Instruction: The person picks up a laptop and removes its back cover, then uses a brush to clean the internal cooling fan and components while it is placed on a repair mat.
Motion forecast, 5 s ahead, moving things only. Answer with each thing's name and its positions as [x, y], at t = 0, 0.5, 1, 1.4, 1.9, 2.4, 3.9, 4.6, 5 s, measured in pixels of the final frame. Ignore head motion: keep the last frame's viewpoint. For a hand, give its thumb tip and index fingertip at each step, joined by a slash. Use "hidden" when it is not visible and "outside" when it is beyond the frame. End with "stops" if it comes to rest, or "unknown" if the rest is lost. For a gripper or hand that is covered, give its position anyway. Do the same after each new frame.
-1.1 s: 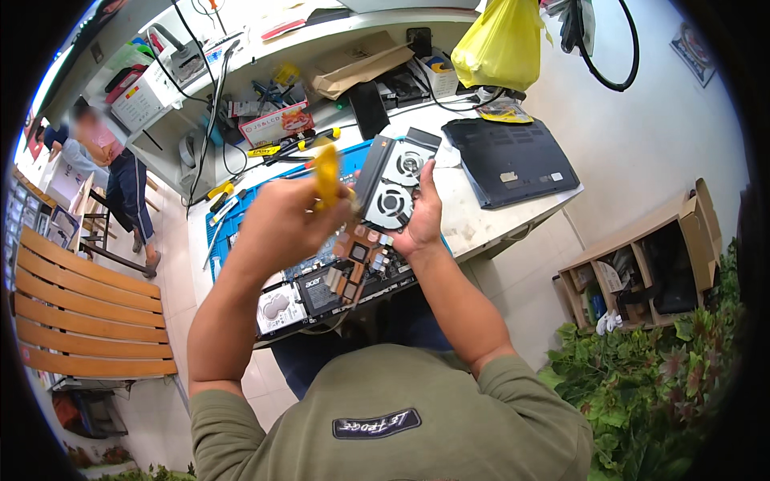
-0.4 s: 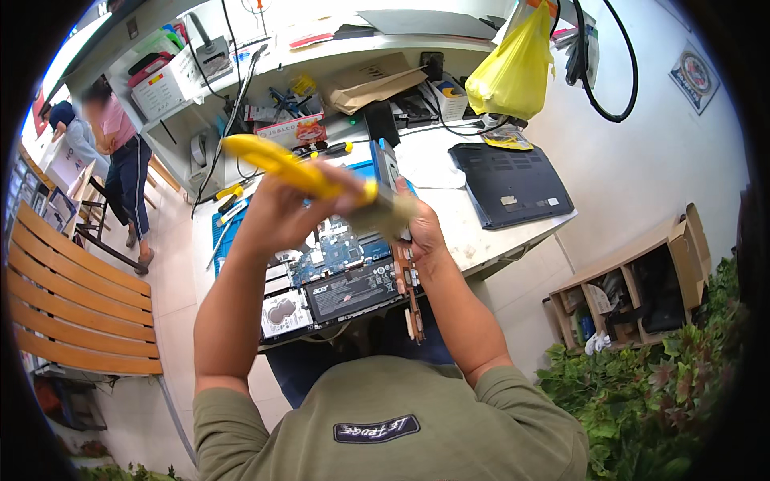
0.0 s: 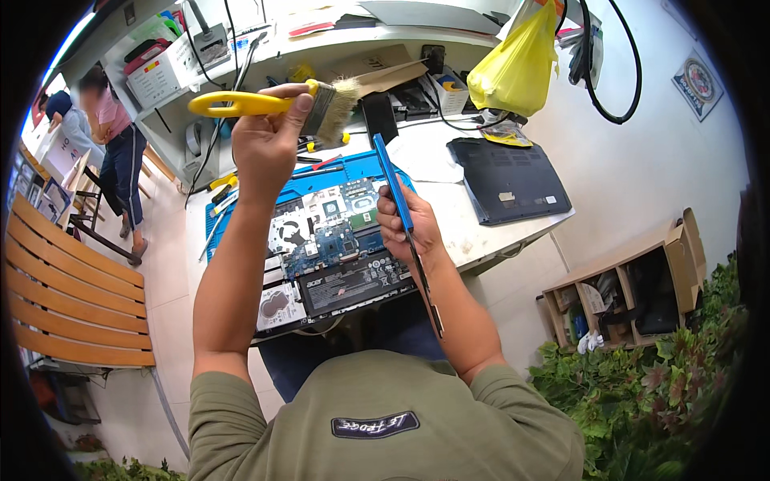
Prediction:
yellow-handled paintbrush: [283, 106] [323, 147] [384, 188] [350, 163] [316, 137] [311, 112] [304, 104] [331, 122] [352, 107]
dual-fan heatsink assembly: [405, 226] [423, 222] [422, 220] [399, 223] [374, 207] [365, 187] [353, 205] [349, 211] [349, 210]
left hand: [317, 108]/[317, 95] [353, 153]/[354, 138] [397, 206]/[408, 193] [378, 179]/[381, 160] [347, 146]/[340, 128] [355, 134]/[349, 119] [332, 109]/[327, 93] [352, 116]/[338, 111] [349, 128]/[346, 109]
right hand: [401, 177]/[383, 192] [426, 184]/[373, 184] [402, 187]/[371, 199] [430, 160]/[374, 160] [401, 168]/[386, 163] [391, 166]/[383, 165] [378, 182]/[372, 178] [374, 182]/[368, 173] [369, 187]/[363, 177]

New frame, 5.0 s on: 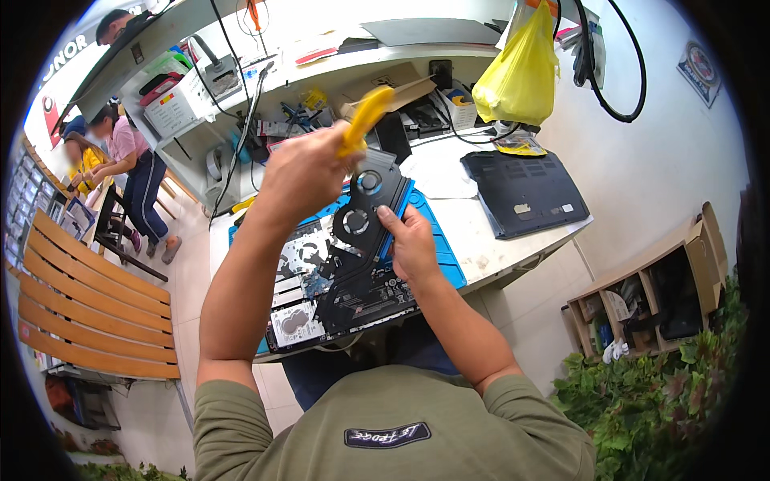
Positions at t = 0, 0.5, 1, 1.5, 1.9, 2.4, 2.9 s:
yellow-handled paintbrush: [357, 132] [346, 131] [369, 170] [350, 161] [321, 142] [346, 167] [308, 170]
dual-fan heatsink assembly: [363, 231] [367, 226] [367, 240] [374, 251] [390, 253] [384, 255] [418, 233]
left hand: [356, 154]/[352, 134] [353, 146]/[362, 129] [367, 172]/[378, 159] [362, 183]/[369, 169] [341, 144]/[338, 139] [359, 158]/[353, 162] [331, 178]/[332, 165]
right hand: [381, 208]/[376, 198] [387, 203]/[380, 200] [389, 205]/[380, 201] [392, 215]/[383, 214] [399, 214]/[390, 213] [393, 215]/[386, 214] [435, 199]/[426, 195]

